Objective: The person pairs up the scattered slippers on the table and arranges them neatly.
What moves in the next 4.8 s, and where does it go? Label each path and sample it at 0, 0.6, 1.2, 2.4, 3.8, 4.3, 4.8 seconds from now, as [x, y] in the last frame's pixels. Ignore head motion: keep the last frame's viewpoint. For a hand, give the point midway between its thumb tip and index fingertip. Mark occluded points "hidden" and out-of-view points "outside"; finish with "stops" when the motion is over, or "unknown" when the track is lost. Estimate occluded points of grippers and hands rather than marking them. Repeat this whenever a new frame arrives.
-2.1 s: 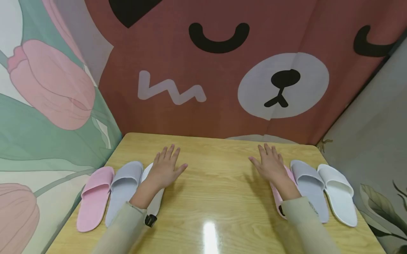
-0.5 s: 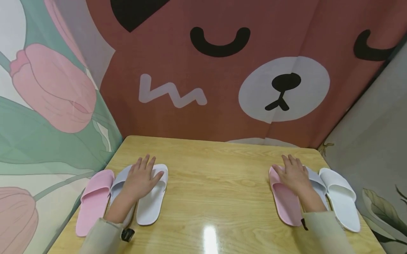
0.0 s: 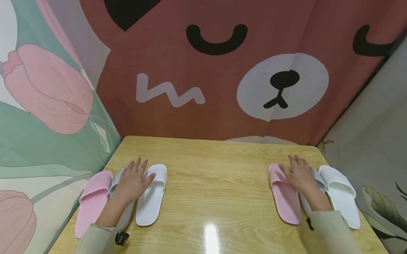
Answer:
left hand: [152, 168] [145, 170] [141, 172] [136, 173] stops
right hand: [287, 160] [295, 164] [302, 168] stops

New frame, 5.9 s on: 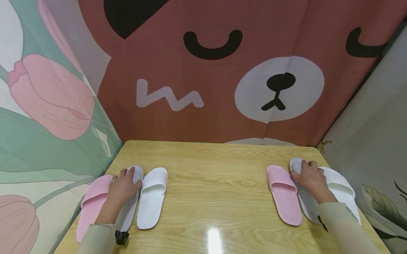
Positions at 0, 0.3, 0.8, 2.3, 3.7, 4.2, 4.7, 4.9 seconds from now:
gray slipper: [127, 199] [127, 198] [127, 197] [134, 184] [154, 175] [160, 172] [166, 171] [168, 170]
gray slipper: [310, 191] [310, 189] [310, 188] [301, 180] [283, 173] [279, 173] [274, 170] [271, 170]
left hand: [137, 175] [137, 175] [136, 173] [144, 160] [164, 150] [170, 148] [175, 148] [177, 147]
right hand: [302, 167] [303, 165] [304, 163] [295, 157] [277, 150] [273, 149] [269, 147] [266, 147]

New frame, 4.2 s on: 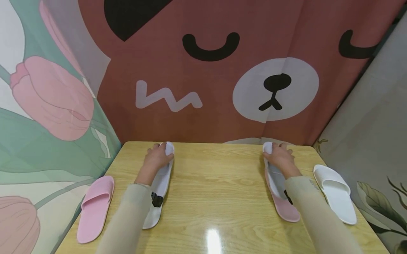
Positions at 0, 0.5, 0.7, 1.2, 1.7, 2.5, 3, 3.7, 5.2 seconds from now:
gray slipper: [160, 172] [165, 171] [168, 170] [174, 168] [181, 167] [193, 166] [198, 166] [203, 166] [209, 167]
gray slipper: [277, 171] [272, 169] [269, 168] [264, 168] [260, 167] [251, 166] [246, 165] [239, 166] [232, 167]
left hand: [170, 148] [175, 148] [177, 147] [184, 146] [190, 146] [202, 146] [207, 146] [211, 146] [216, 149]
right hand: [271, 148] [266, 146] [264, 146] [259, 145] [255, 144] [247, 144] [242, 145] [235, 146] [228, 148]

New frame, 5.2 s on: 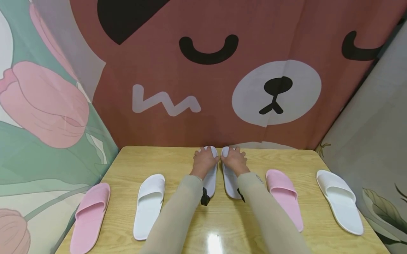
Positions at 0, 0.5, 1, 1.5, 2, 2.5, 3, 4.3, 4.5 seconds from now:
left hand: [215, 154] [216, 154] [216, 153] [214, 154] [213, 153] [213, 151] [212, 151] [203, 152] [201, 153]

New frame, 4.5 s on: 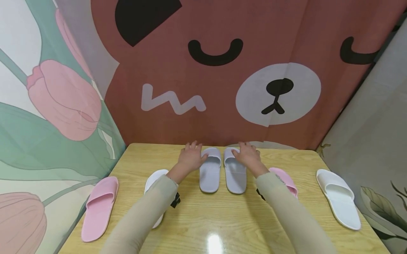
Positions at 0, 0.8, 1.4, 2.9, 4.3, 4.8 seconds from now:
left hand: [206, 150] [197, 154] [189, 157] [175, 169] [169, 173] [171, 173]
right hand: [238, 146] [245, 148] [253, 148] [274, 151] [301, 159] [310, 163]

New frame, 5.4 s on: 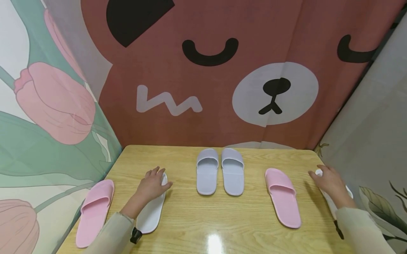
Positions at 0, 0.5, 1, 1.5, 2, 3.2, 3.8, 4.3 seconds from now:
right hand: [317, 169] [319, 170] [320, 172] [322, 174] [324, 175] unknown

